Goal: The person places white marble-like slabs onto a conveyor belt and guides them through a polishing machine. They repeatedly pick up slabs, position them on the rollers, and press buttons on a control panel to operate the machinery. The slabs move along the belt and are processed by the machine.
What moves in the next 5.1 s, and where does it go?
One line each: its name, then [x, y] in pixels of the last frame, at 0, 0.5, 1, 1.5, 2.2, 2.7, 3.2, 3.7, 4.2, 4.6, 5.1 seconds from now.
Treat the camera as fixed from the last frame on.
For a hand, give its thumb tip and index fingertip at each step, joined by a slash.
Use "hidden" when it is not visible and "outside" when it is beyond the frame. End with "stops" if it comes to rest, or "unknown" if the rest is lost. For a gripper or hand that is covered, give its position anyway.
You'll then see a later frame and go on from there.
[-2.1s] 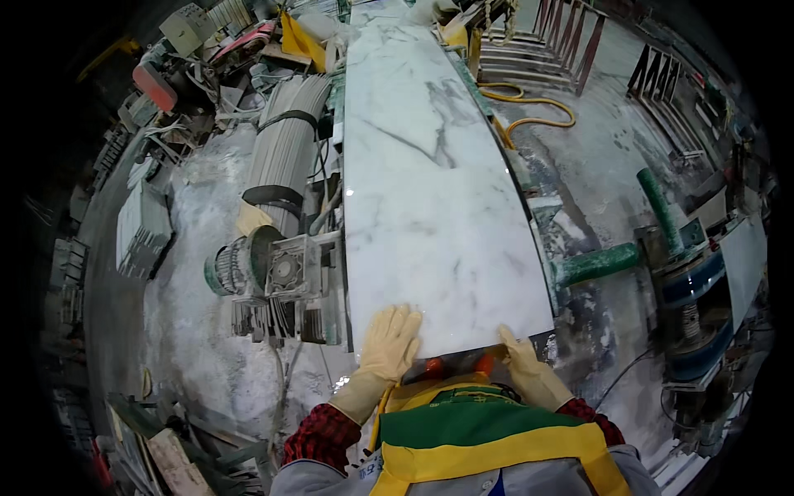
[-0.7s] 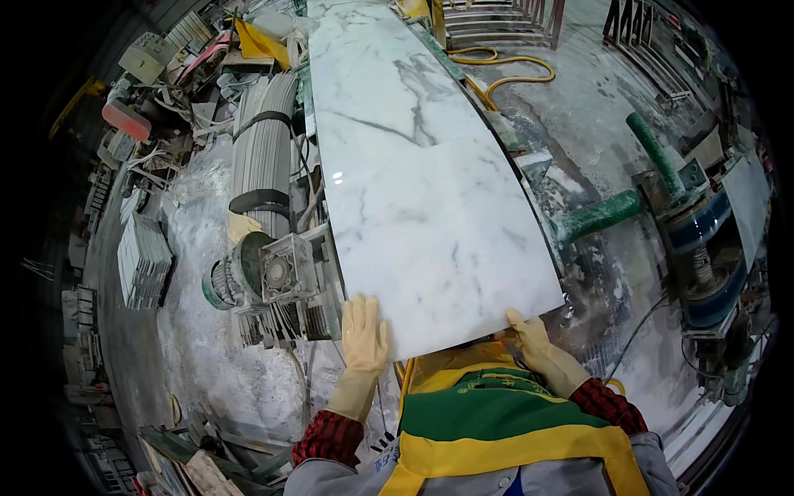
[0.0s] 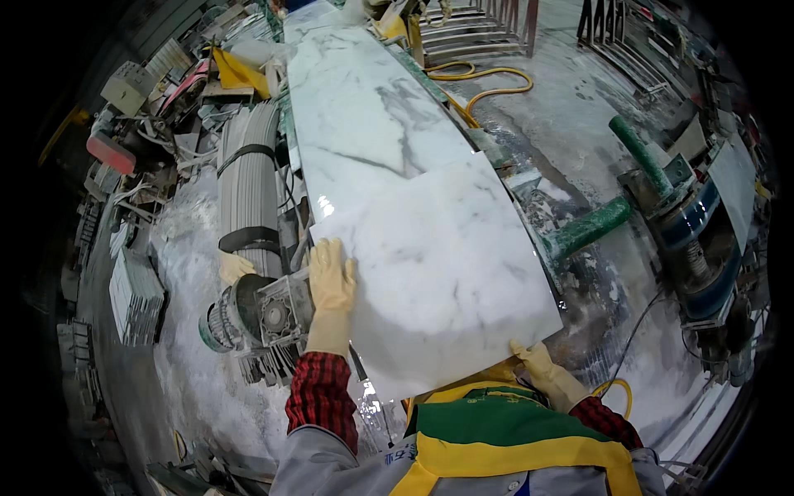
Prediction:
white marble slab with faint veins: [437, 270] [437, 277] [438, 280] [460, 278] [460, 280] [603, 230] [685, 267] [679, 271] [695, 259] [706, 247] [707, 242]
left hand: [349, 263]/[334, 241] [364, 300]/[350, 279] [395, 429]/[400, 411] [384, 227]/[372, 200] [379, 206]/[355, 206] [503, 162]/[481, 182] [634, 216]/[620, 225] [659, 214]/[642, 219] [669, 208]/[655, 212] [661, 218]/[656, 219] [672, 221]/[667, 237]
right hand: [513, 339]/[509, 340] [516, 344]/[513, 345] [514, 347]/[515, 342] [500, 352]/[496, 359] [498, 371]/[497, 343] [635, 301]/[631, 293] [720, 290]/[717, 288] [703, 308]/[699, 310] [694, 340]/[690, 335] [709, 315]/[702, 316] [703, 314]/[691, 313]

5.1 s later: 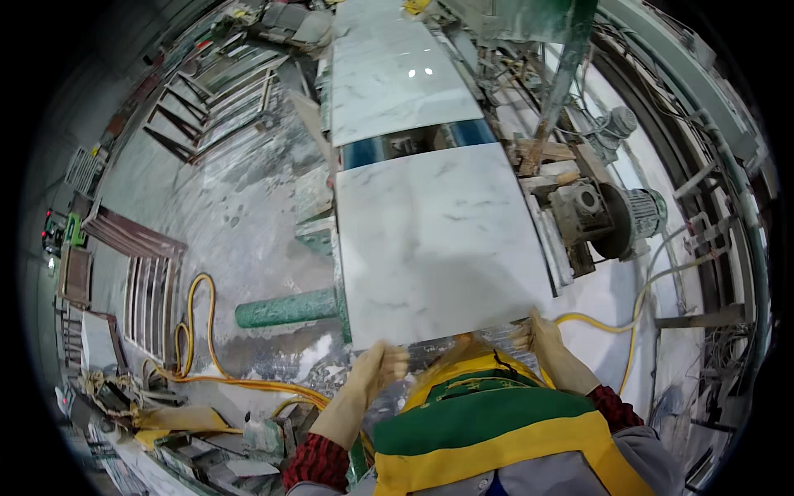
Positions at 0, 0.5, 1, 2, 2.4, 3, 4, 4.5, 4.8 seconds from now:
white marble slab with faint veins: [440, 242] [432, 226] [423, 203] [426, 177] [414, 185] [404, 200] [400, 146] stops
left hand: [381, 343]/[400, 354] [381, 318]/[378, 336] [376, 294]/[392, 304] [371, 284]/[387, 295] [384, 278]/[399, 296] [373, 454]/[396, 449] outside outside outside
right hand: [534, 307]/[519, 326] [525, 287]/[511, 302] [517, 261]/[508, 285] [515, 250]/[504, 276] [522, 238]/[507, 259] [387, 262]/[378, 256] [519, 197]/[509, 191] [391, 466]/[372, 462] outside

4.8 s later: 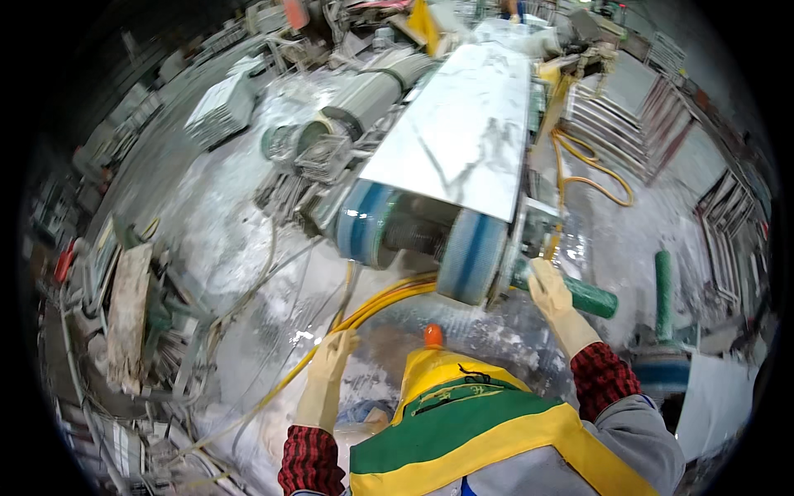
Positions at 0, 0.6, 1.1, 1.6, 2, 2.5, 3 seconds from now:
left hand: [347, 334]/[353, 335] [343, 258]/[342, 252] [390, 196]/[388, 173] [407, 174]/[406, 158] [404, 175]/[405, 160] stops
right hand: [533, 278]/[534, 263] [489, 196]/[499, 177] [488, 195]/[497, 181] [492, 189]/[501, 175] [492, 178]/[503, 163] [488, 208]/[500, 192] [484, 220]/[497, 202]

